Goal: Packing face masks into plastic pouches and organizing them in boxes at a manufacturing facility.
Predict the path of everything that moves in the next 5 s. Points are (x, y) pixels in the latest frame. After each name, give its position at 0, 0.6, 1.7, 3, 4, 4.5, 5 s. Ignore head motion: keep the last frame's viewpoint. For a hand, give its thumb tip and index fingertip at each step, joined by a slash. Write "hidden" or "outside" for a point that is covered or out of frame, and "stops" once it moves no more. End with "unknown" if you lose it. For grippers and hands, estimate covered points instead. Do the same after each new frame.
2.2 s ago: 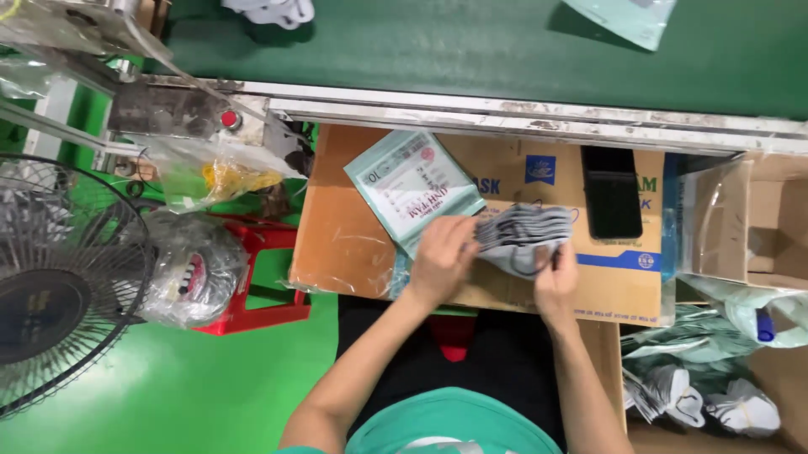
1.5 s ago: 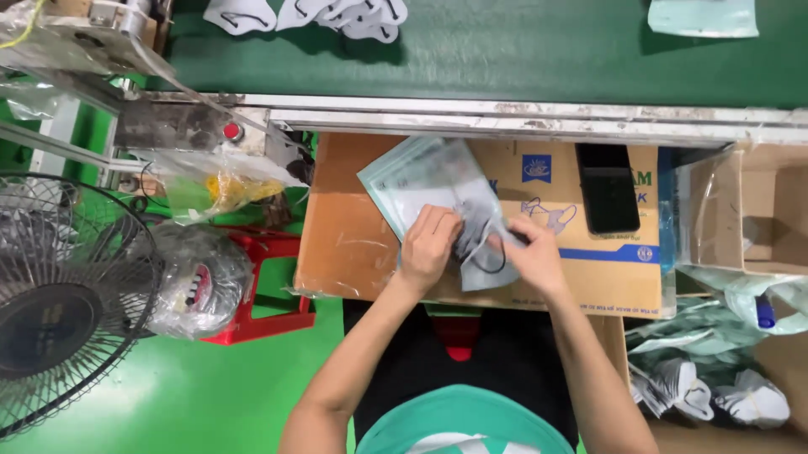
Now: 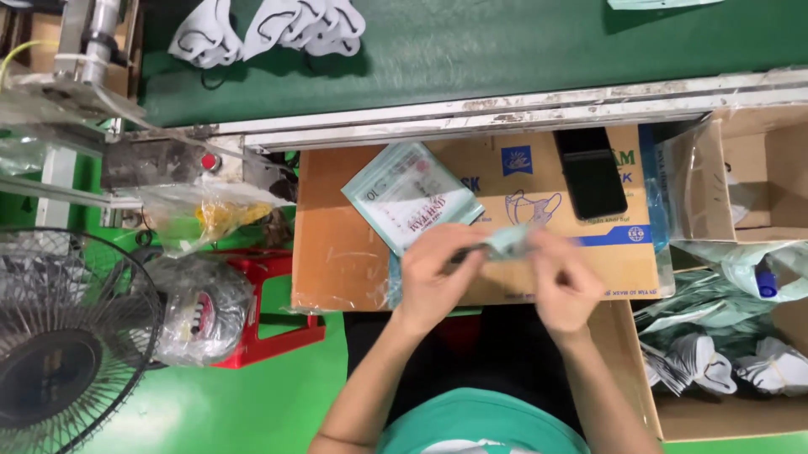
stack of grey face masks: (502, 252) (513, 287) outside stops
mint-green plastic pouch: (505, 242) (508, 272) outside stops
stack of grey face masks: (307, 25) (307, 25) (375, 53) (537, 214) (479, 241) (483, 194) (500, 252)
mint-green plastic pouch: (412, 195) (412, 195) (412, 195) (409, 198) (456, 184) (485, 191) (500, 244)
left hand: (482, 250)/(478, 237) (479, 260)/(478, 257) (389, 76)/(399, 56) (448, 237)/(447, 226) (453, 239)/(442, 216) (500, 266)/(499, 248) (478, 249)/(480, 236)
right hand: (529, 255)/(542, 237) (546, 241)/(549, 241) (539, 169)/(552, 130) (557, 210)/(554, 201) (505, 227)/(517, 203) (507, 238)/(507, 226) (527, 247)/(531, 231)

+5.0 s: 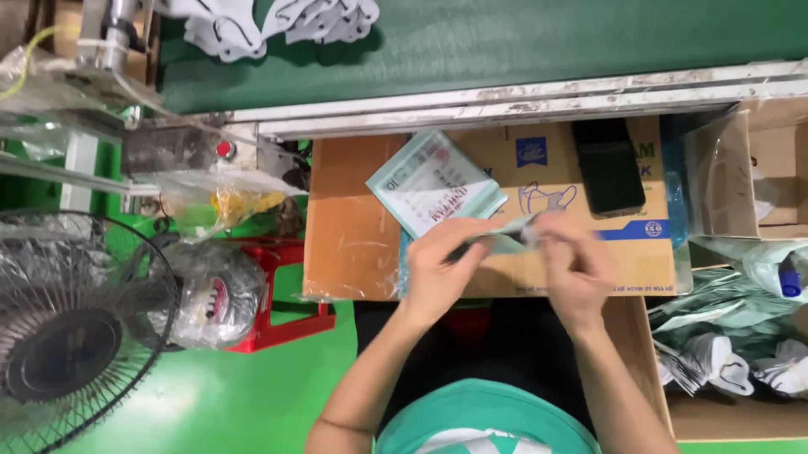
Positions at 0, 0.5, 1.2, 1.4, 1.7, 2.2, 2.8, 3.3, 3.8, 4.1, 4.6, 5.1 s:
stack of grey face masks: (508, 242) (511, 278) (472, 8) stops
mint-green plastic pouch: (508, 235) (513, 266) (471, 22) stops
stack of grey face masks: (221, 28) (221, 28) (221, 28) (221, 28) (221, 28) (221, 28) (221, 28) (221, 28) (221, 28) (221, 28) (348, 11) (502, 234)
left hand: (485, 239)/(487, 226) (482, 249)/(481, 241) (400, 135)/(386, 104) (368, 87)/(335, 36) (465, 176)/(454, 134) (439, 248)/(446, 212) (475, 268)/(471, 235) unknown
right hand: (535, 238)/(540, 222) (558, 227)/(561, 232) (648, 165)/(638, 159) (663, 149)/(656, 143) (591, 177)/(604, 153) (575, 189)/(631, 152) (576, 186)/(636, 148) (571, 181)/(624, 144) (637, 180)/(622, 184) (645, 183)/(624, 183) (602, 178)/(616, 162) (514, 262)/(517, 205)

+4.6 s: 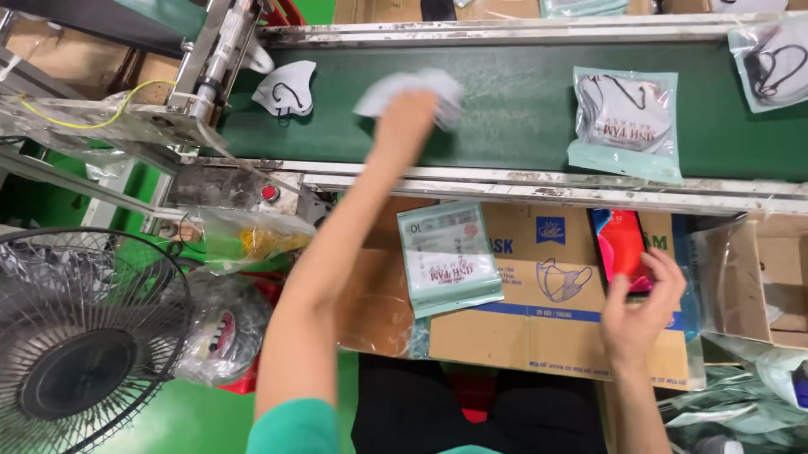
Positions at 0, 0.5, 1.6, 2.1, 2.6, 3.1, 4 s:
stack of grey face masks: (410, 96) (537, 316) (511, 312) (501, 330) (497, 302) (486, 267) (529, 364)
mint-green plastic pouch: (449, 256) (449, 256) (440, 249) (469, 265) (479, 258) (483, 267) (528, 350)
left hand: (431, 117)/(432, 110) (529, 367)/(508, 275) (448, 310)/(460, 292) (468, 297)/(466, 290) (480, 314)/(463, 282) (512, 350)/(510, 337) (468, 320)/(470, 321)
right hand: (631, 272)/(645, 260) (539, 343)/(548, 287) (533, 303)/(531, 290) (501, 317)/(512, 308) (515, 307)/(527, 291) (513, 320)/(510, 313) (571, 322)/(570, 325)

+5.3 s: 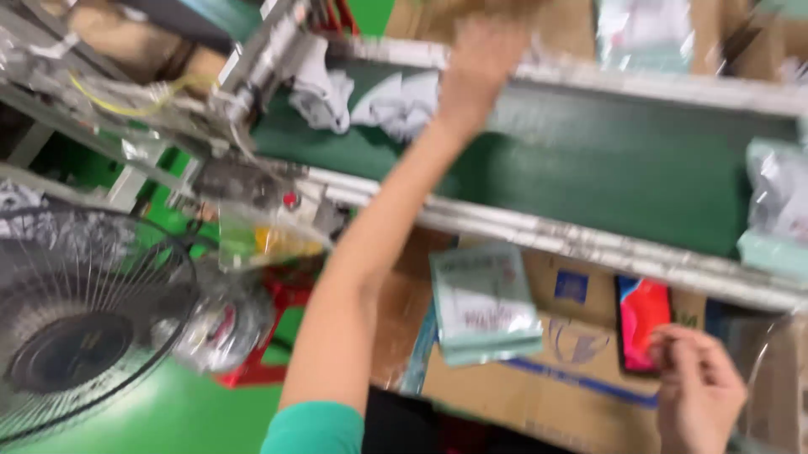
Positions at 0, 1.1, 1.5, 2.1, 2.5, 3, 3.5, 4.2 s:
stack of grey face masks: (401, 106) (593, 363) (574, 365) (563, 374) (593, 369) (520, 362) (538, 356) (413, 272)
mint-green plastic pouch: (485, 303) (485, 303) (485, 303) (485, 303) (501, 290) (482, 284) (500, 298) (399, 231)
left hand: (491, 71)/(506, 48) (550, 389)/(553, 295) (550, 397)/(545, 304) (540, 373)/(530, 296) (500, 356)/(508, 333) (490, 340)/(496, 332) (512, 374)/(513, 364) (428, 291)/(435, 288)
right hand: (678, 345)/(670, 338) (584, 380)/(613, 350) (543, 382)/(604, 328) (547, 388)/(617, 331) (601, 369)/(611, 347) (533, 351)/(542, 339) (541, 354)/(557, 339) (472, 311)/(469, 298)

